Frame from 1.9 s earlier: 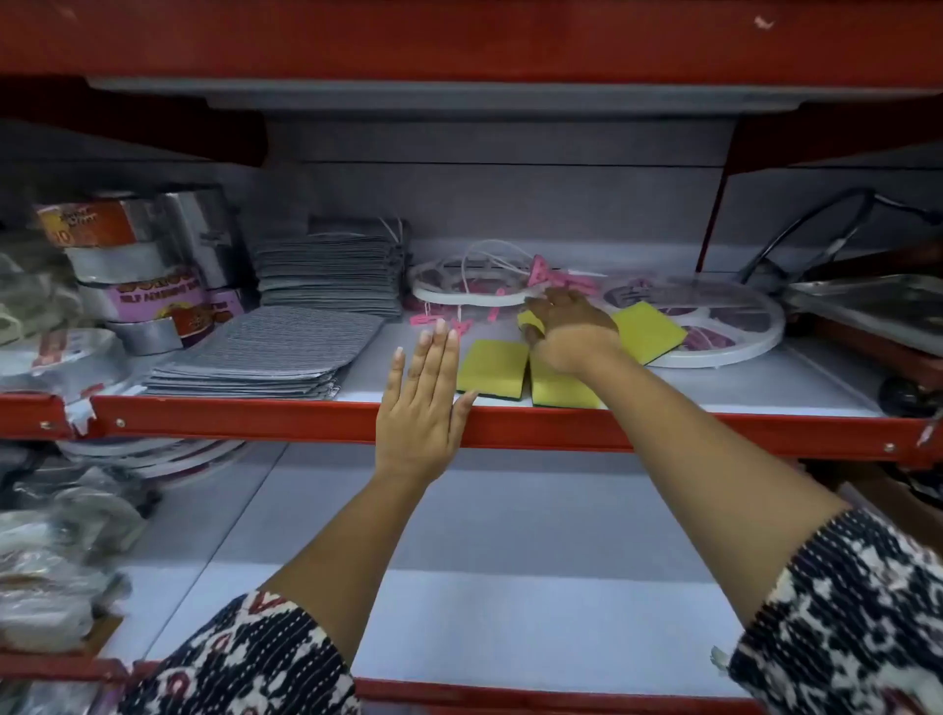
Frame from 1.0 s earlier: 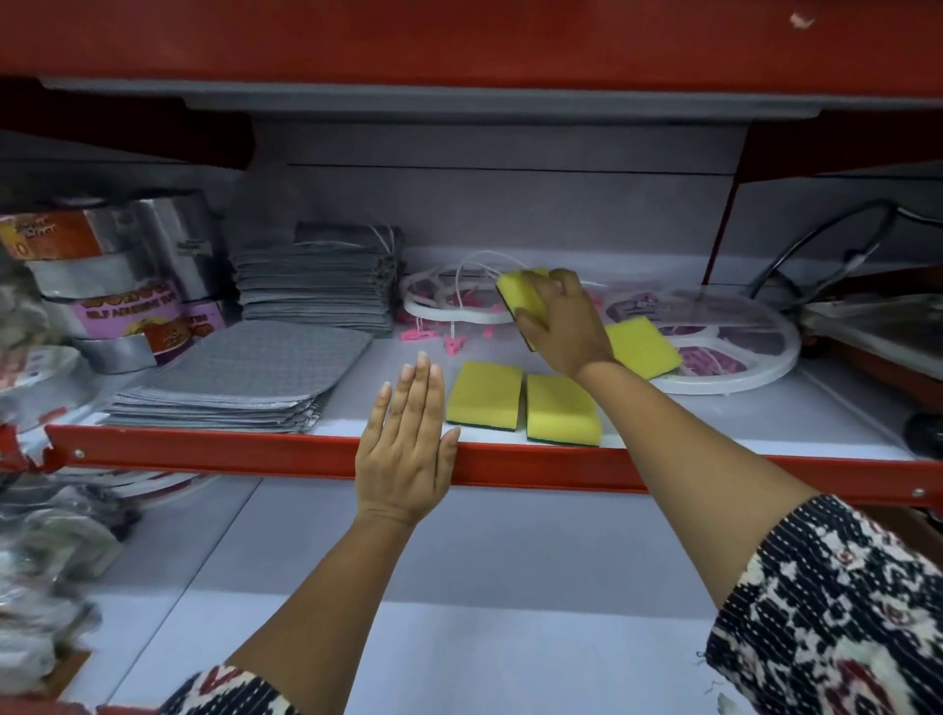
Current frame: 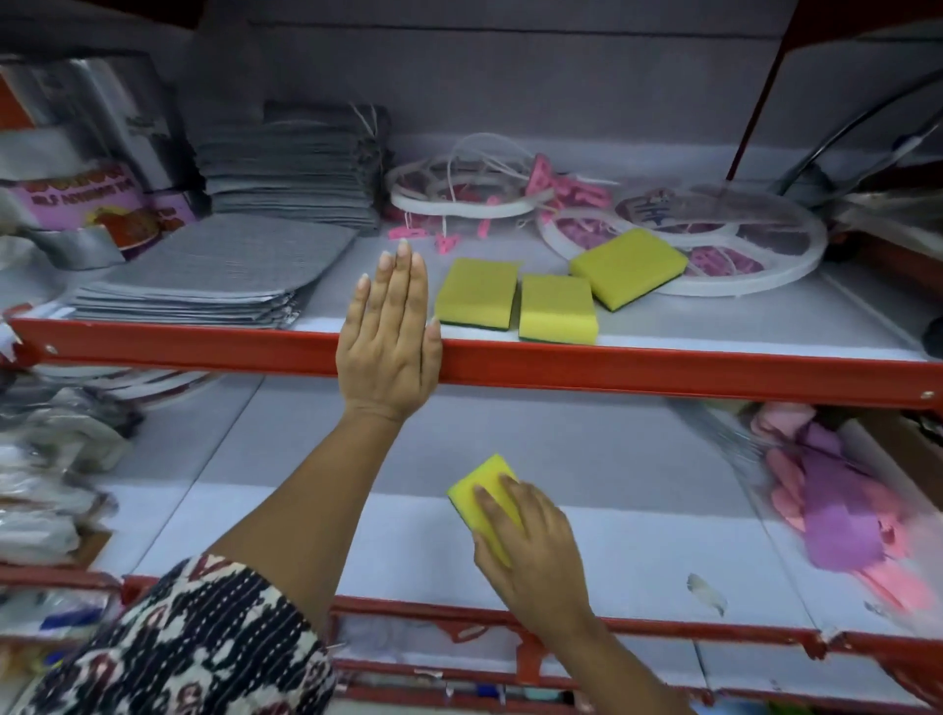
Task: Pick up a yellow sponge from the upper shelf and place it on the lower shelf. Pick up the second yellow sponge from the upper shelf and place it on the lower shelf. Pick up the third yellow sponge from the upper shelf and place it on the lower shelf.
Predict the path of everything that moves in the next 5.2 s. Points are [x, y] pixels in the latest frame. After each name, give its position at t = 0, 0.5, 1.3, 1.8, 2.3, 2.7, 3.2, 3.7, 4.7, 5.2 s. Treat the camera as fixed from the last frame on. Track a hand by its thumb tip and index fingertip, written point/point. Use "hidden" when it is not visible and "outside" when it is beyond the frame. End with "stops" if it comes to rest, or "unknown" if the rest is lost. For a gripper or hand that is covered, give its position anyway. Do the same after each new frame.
yellow sponge: [491, 506] [468, 534] [479, 542] stops
yellow sponge: [629, 267] [629, 267] [616, 264] [635, 259] [622, 347] [557, 537] [552, 542] [564, 545] stops
yellow sponge: [558, 308] [558, 308] [558, 308] [558, 308] [558, 308] [558, 308] [558, 308] [553, 299] [659, 429] [648, 542]
right hand: [479, 539]/[478, 494] [462, 551]/[466, 538] [597, 261]/[604, 220] [611, 270]/[632, 233] [580, 390]/[612, 312] [533, 567]/[546, 523] [540, 527]/[556, 489] [542, 292]/[552, 255] [643, 482]/[665, 433] [634, 563]/[638, 540]

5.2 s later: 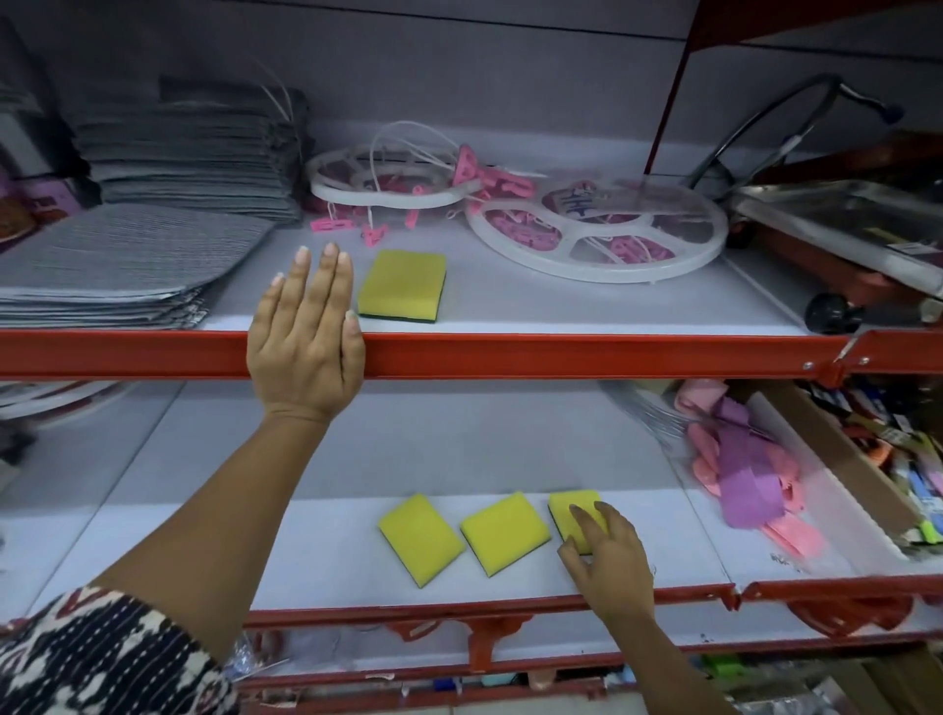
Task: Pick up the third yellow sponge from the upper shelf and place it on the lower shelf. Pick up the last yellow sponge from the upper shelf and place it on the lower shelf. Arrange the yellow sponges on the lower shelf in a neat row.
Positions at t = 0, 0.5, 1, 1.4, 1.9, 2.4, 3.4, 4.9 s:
yellow sponge: [421, 538] [421, 538] [421, 538] [421, 538] [421, 538] [421, 538] [425, 537] [372, 564]
yellow sponge: [505, 532] [505, 532] [505, 532] [505, 532] [505, 532] [505, 532] [493, 529] [423, 561]
yellow sponge: [402, 284] [402, 284] [390, 277] [394, 272] [606, 365] [642, 520] [650, 540] [650, 540]
left hand: [342, 312]/[334, 252] [342, 312]/[331, 250] [341, 308]/[327, 248] [342, 308]/[330, 248] [342, 311]/[331, 251] [340, 311]/[331, 250] [443, 527]/[415, 503] [375, 575]/[384, 528]
right hand: [570, 542]/[574, 520] [557, 482]/[575, 443] [360, 272]/[389, 231] [362, 286]/[397, 267] [575, 406]/[609, 353] [624, 540]/[645, 512] [485, 525]/[512, 489] [418, 595]/[403, 530]

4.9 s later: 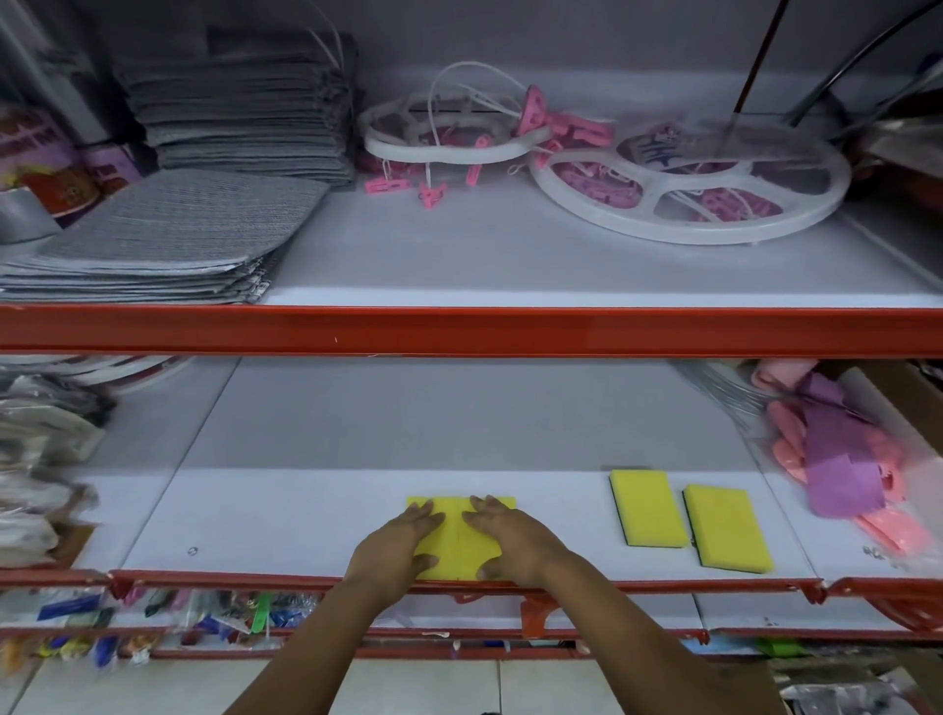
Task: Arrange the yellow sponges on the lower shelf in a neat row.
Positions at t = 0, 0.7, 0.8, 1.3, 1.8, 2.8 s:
yellow sponge: [648, 507] [640, 508] [617, 518] [549, 540] stops
yellow sponge: [726, 528] [726, 528] [726, 528] [726, 528] [727, 520] [606, 535]
left hand: [437, 547]/[445, 501] [474, 557]/[467, 505] stops
right hand: [481, 570]/[463, 504] [628, 510]/[620, 471] [608, 517]/[599, 478] [533, 539]/[531, 501] [692, 527]/[709, 492] [593, 540]/[587, 523]

